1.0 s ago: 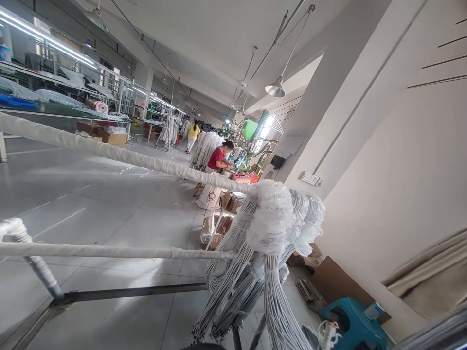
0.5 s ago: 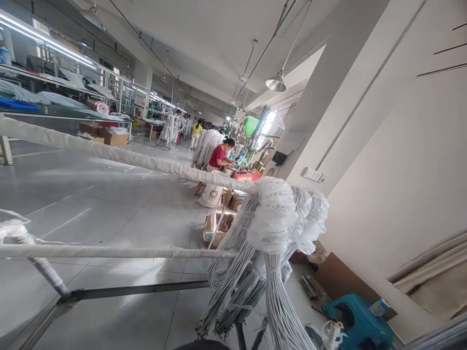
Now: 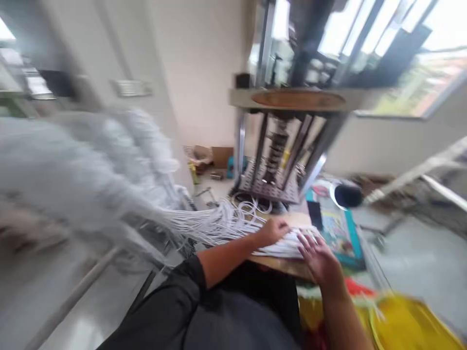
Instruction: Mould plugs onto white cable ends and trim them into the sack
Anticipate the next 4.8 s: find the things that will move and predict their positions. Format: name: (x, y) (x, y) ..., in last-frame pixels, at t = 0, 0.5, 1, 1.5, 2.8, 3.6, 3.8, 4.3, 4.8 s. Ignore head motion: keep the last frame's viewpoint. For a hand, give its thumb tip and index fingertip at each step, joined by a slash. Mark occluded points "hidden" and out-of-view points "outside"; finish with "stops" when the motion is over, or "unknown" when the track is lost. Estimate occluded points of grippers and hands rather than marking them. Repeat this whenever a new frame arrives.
small bunch of white cables: hidden (310, 244) (314, 245) (316, 238) (304, 244) (324, 260) (335, 265) (327, 296) (321, 294)
thin plastic moulding runner: hidden (345, 247) (363, 262) (362, 248) (347, 250) (374, 276) (380, 278) hidden hidden
left hand: (287, 225)/(285, 223) (305, 249)/(296, 252) (308, 251)/(295, 251) (304, 240)/(293, 242) (305, 246)/(296, 250) (320, 272)/(316, 272) (334, 268)/(331, 280) (359, 287)/(347, 294) (349, 288)/(341, 296)
right hand: (306, 232)/(298, 223) (350, 251)/(343, 237) (349, 250)/(345, 238) (333, 254)/(335, 227) (353, 244)/(348, 240) (396, 287)/(388, 276) (402, 289)/(390, 275) (376, 296)/(357, 274) (373, 279)/(373, 257)

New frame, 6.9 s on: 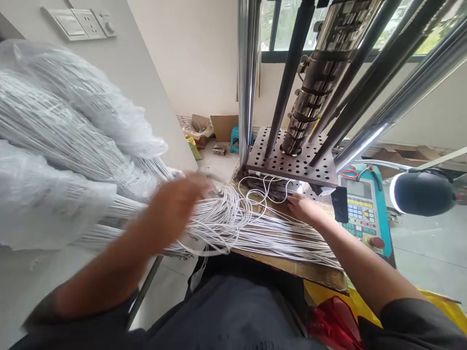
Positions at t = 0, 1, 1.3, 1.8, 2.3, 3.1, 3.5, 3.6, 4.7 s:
small bunch of white cables: hidden (284, 264) (286, 263) (290, 261) (289, 258) (283, 250) (278, 253) stops
right hand: (292, 206)/(290, 207) (327, 254)/(321, 241) (326, 254)/(321, 241) (328, 254)/(321, 242) (329, 254)/(322, 242) (319, 252)/(320, 242) (320, 253)/(320, 243) stops

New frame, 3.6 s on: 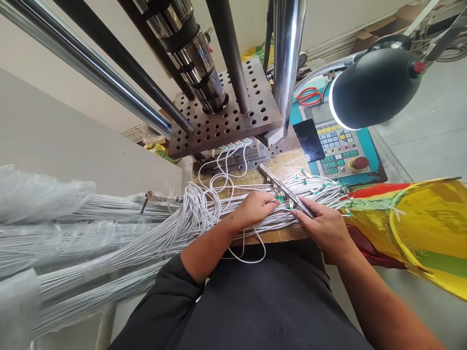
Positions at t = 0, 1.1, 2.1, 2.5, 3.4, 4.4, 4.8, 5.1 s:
small bunch of white cables: (252, 231) (250, 229) (249, 224) (249, 223) (249, 219) (245, 217) stops
left hand: (280, 202)/(269, 210) (281, 202)/(269, 210) (271, 193)/(271, 198) (272, 194)/(271, 200) (256, 176)/(260, 182) (270, 190)/(263, 195) stops

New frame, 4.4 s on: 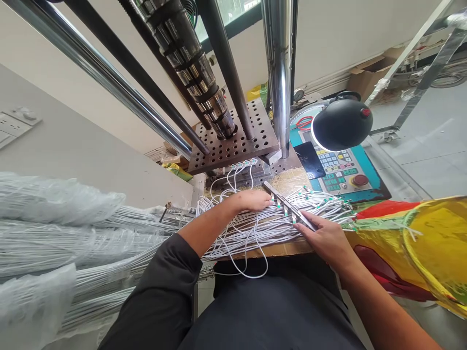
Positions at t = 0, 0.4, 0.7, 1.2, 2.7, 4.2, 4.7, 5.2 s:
metal fixture bar: (288, 206) (289, 206) (288, 205) (287, 204) (301, 209) stops
metal fixture bar: hidden hidden hidden hidden hidden hidden (241, 168) (241, 183)
small bunch of white cables: (234, 177) (234, 177) (234, 177) (234, 177) (234, 183) (242, 181) (209, 201) (201, 203)
small bunch of white cables: (252, 232) (253, 231) (254, 231) (255, 232) (262, 235) stops
left hand: (274, 204)/(268, 209) (274, 204)/(267, 210) (273, 204)/(266, 209) (273, 202)/(266, 209) (231, 171)/(226, 175) (246, 175)/(245, 180) (192, 175)/(199, 178) (185, 174)/(194, 175)
right hand: (298, 223)/(297, 213) (298, 222)/(297, 212) (298, 222)/(299, 211) (295, 221)/(297, 210) (236, 163)/(237, 162) unknown

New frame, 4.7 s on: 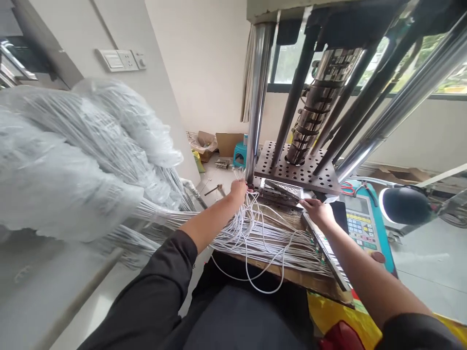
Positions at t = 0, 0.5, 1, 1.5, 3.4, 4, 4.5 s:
metal fixture bar: (283, 193) (275, 204) (268, 201) (270, 201) hidden hidden hidden
small bunch of white cables: (270, 258) (270, 258) (270, 258) (269, 258) hidden (277, 226) (276, 225)
left hand: (247, 176)/(249, 181) (243, 172)/(245, 176) (256, 204)/(252, 206) (308, 236)/(313, 232) unknown
right hand: (300, 201)/(301, 204) (292, 209)/(293, 209) (285, 208)/(284, 207) (323, 265)/(324, 252) unknown

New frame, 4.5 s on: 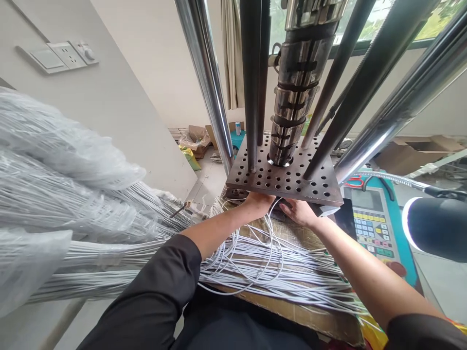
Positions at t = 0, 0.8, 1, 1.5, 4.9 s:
small bunch of white cables: (270, 231) (267, 230) (268, 229) (264, 228) (258, 238)
left hand: (269, 196)/(278, 191) (257, 200)/(262, 201) (259, 197)/(260, 202) (254, 198)/(257, 200) (218, 279)/(205, 263)
right hand: (281, 205)/(277, 198) (273, 206)/(268, 199) (274, 203)/(267, 194) (267, 201)/(260, 193) unknown

